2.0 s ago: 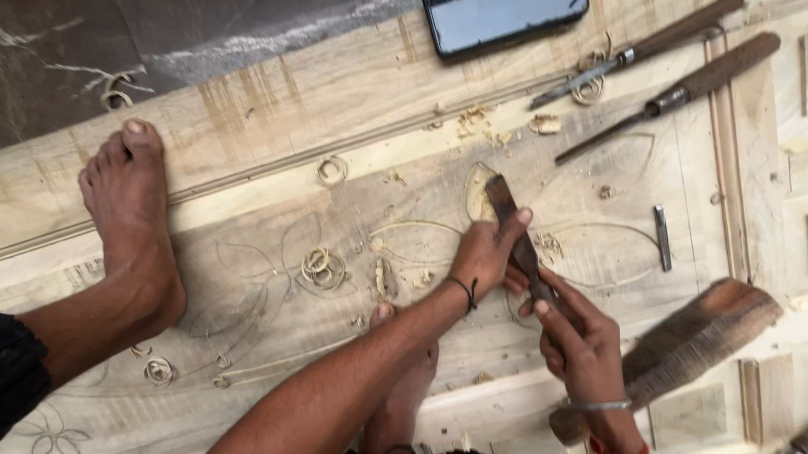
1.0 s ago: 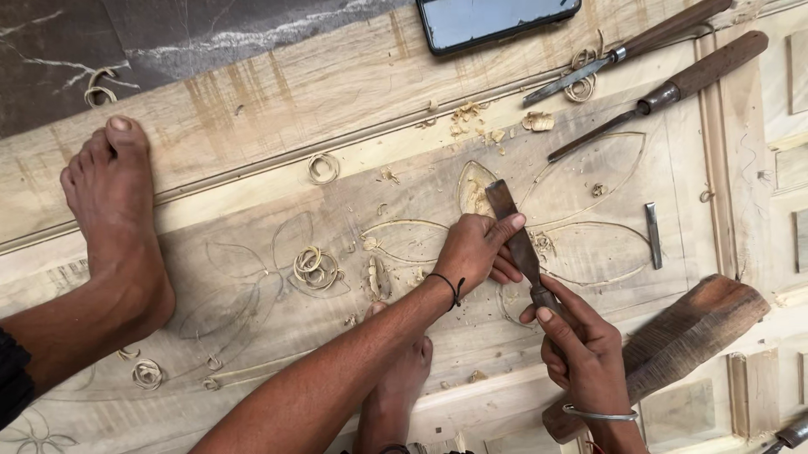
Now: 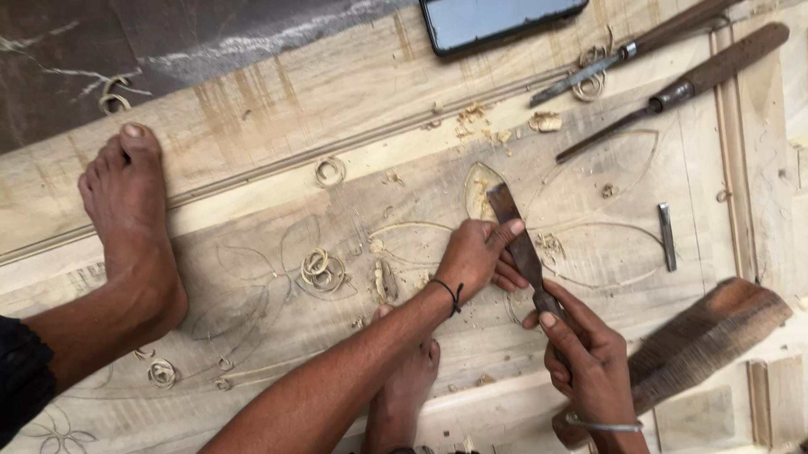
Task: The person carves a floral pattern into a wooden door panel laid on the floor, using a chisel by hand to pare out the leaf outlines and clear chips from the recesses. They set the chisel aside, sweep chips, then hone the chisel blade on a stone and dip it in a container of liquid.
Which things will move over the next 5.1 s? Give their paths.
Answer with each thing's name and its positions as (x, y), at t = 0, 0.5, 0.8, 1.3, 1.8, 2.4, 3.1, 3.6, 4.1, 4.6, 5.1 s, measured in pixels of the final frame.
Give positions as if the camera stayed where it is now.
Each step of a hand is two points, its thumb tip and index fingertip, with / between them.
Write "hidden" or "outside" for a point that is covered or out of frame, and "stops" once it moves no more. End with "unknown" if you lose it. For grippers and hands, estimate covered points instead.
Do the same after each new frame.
wide flat chisel with dark handle: (533, 274) (527, 262) (536, 286) (577, 282) (574, 287) (563, 282) (509, 306) (543, 307) (555, 302) (548, 300) (537, 303)
left hand: (517, 217)/(516, 248) (513, 208)/(515, 240) (524, 235)/(516, 264) (479, 225)/(475, 196) (472, 240)/(490, 211) (526, 286)/(521, 282) (516, 248)/(515, 271) (516, 237)/(529, 268) (512, 233)/(527, 261) (511, 229)/(524, 261) (508, 228)/(524, 256)
right hand: (544, 314)/(544, 277) (542, 303)/(542, 265) (550, 328)/(547, 292) (559, 313)/(553, 320) (552, 309)/(554, 327) (542, 298)/(552, 312) (513, 357)/(518, 333) (571, 369)/(570, 325) (588, 351)/(583, 319) (573, 352)/(569, 310) (556, 355)/(555, 316)

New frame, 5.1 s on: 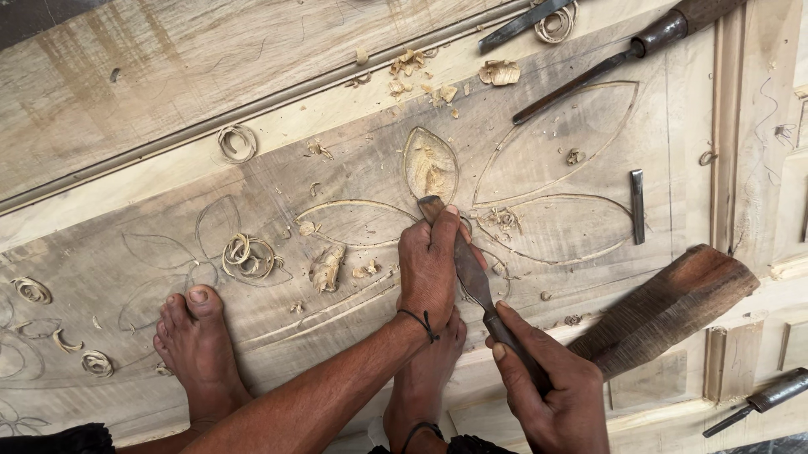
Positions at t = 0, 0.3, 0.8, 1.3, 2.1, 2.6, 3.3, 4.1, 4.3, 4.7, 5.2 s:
wide flat chisel with dark handle: (481, 294) (471, 279) (491, 293) (482, 291) (476, 275) (488, 287) (483, 287) (479, 284) (479, 281) (477, 285) (468, 276)
left hand: (451, 209)/(470, 240) (444, 192)/(466, 224) (455, 211)/(474, 239) (450, 206)/(469, 237) (443, 195)/(466, 226) (448, 204)/(473, 234) (448, 204)/(471, 235) (443, 200)/(465, 229) (445, 201)/(466, 232) (448, 198)/(470, 236) (440, 192)/(461, 231)
right hand: (498, 350)/(501, 306) (488, 339)/(496, 298) (512, 349)/(512, 300) (501, 348)/(504, 305) (499, 336)/(504, 294) (514, 348)/(516, 304) (504, 344)/(511, 301) (499, 343)/(505, 299) (497, 336)/(503, 296) (491, 343)/(498, 301) (486, 336)/(493, 296)

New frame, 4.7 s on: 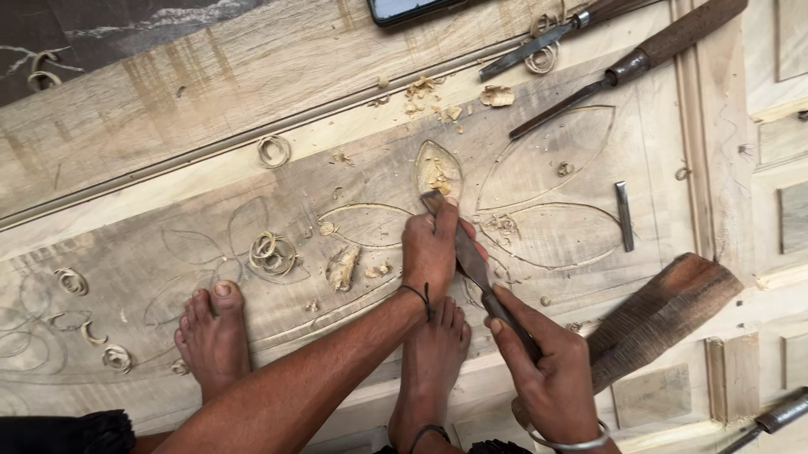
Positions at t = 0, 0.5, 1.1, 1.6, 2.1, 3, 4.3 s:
wide flat chisel with dark handle: (480, 275) (472, 268) (469, 265) (466, 259) stops
left hand: (454, 198)/(473, 234) (447, 193)/(465, 229) (452, 189)/(461, 235) (450, 182)/(458, 228) (461, 218)/(466, 267) (464, 213)/(470, 262) (462, 214)/(469, 260)
right hand: (493, 324)/(499, 287) (488, 322)/(495, 286) (482, 311)/(490, 276) (473, 309)/(483, 274) (472, 313)/(479, 279) (474, 306)/(482, 270) (475, 303)/(483, 270)

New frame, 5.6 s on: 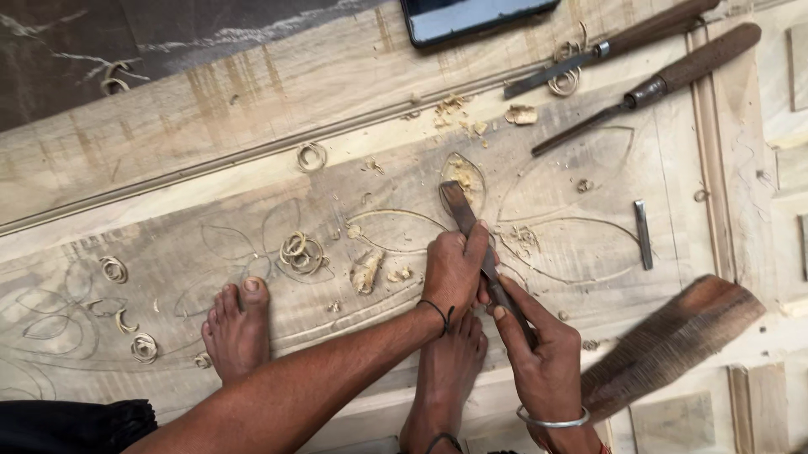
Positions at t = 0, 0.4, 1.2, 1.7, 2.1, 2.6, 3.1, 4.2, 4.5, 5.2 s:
wide flat chisel with dark handle: (486, 266) (484, 257) (481, 258) (484, 256) (490, 286) (483, 307) (466, 308) (473, 301) (478, 304) (475, 294)
left hand: (485, 220)/(491, 264) (483, 214)/(491, 258) (484, 218)/(478, 271) (485, 210)/(482, 258) (502, 246)/(495, 283) (489, 249)/(496, 298) (472, 236)/(487, 268) (469, 229)/(491, 265) (473, 232)/(493, 269) (470, 224)/(491, 259)
right hand: (497, 305)/(501, 270) (493, 303)/(502, 268) (492, 306)/(501, 275) (496, 300)/(502, 267) (503, 336)/(505, 295) (492, 333)/(480, 309) (471, 320)/(446, 335) (473, 321)/(456, 336) (477, 315)/(459, 326) (476, 309)/(459, 325)

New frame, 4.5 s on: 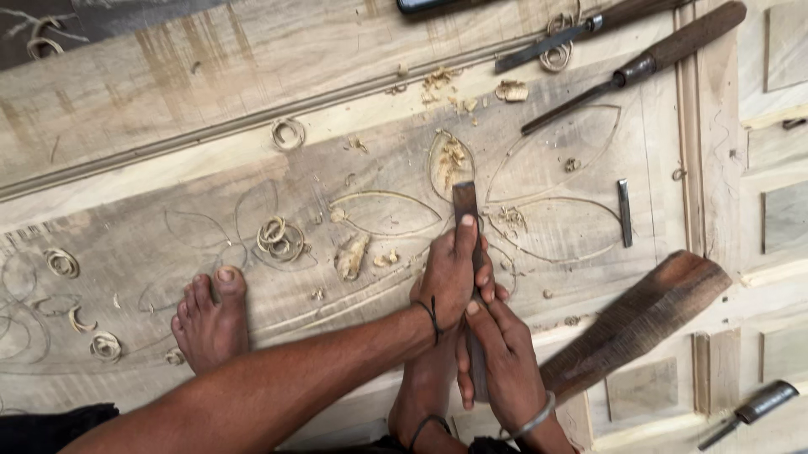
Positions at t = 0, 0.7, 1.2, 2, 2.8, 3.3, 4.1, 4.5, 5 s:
wide flat chisel with dark handle: (472, 288) (470, 277) (473, 266) (498, 244) (534, 242) (522, 254) (522, 257) (505, 263) (493, 270)
left hand: (466, 214)/(486, 252) (463, 205)/(483, 242) (462, 205)/(483, 241) (462, 168)/(470, 187) (454, 254)/(461, 213) (437, 258)/(453, 231) (464, 292)/(474, 273) (468, 251)/(465, 241) (475, 261)/(499, 252)
right hand: (473, 299)/(454, 310) (472, 293)/(454, 309) (472, 286)/(458, 304) (508, 266)/(470, 266) (529, 266)/(502, 267) (517, 276)/(495, 271) (516, 283)/(503, 267) (506, 292)/(502, 271) (513, 301)/(502, 267)

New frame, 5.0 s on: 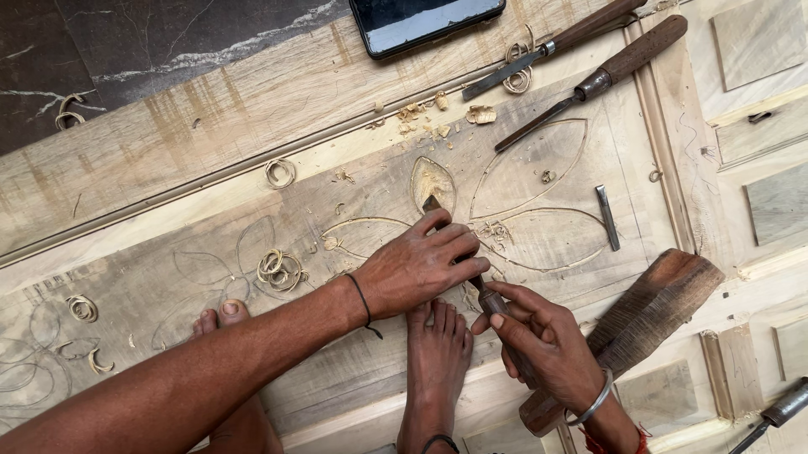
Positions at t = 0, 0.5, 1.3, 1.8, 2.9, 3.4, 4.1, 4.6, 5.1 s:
wide flat chisel with dark handle: (477, 282) (409, 83) (398, 76) (352, 210) (281, 208) stops
narrow flat chisel with wooden handle: (550, 48) (550, 48) (550, 48) (550, 48) (590, 76) (466, 269) (679, 167) (644, 150) (644, 150)
small handleless steel chisel: (607, 218) (607, 218) (607, 218) (607, 218) (607, 218) (607, 218) (607, 218) (608, 213) (574, 215)
left hand: (460, 275)/(482, 264) (426, 113)/(438, 89) (415, 93)/(419, 106) (368, 233)/(344, 224) (421, 244)/(438, 208) (447, 260)/(445, 245) (445, 241)/(440, 233) (447, 245)/(444, 236) (431, 259)/(444, 235)
right hand: (497, 310)/(488, 279) (727, 294)/(715, 282) (633, 316)/(681, 296) (547, 216)/(553, 189) (591, 96)/(610, 94) (470, 302)/(473, 277) (665, 197)/(677, 187) (598, 217)/(613, 190) (573, 224)/(585, 188)

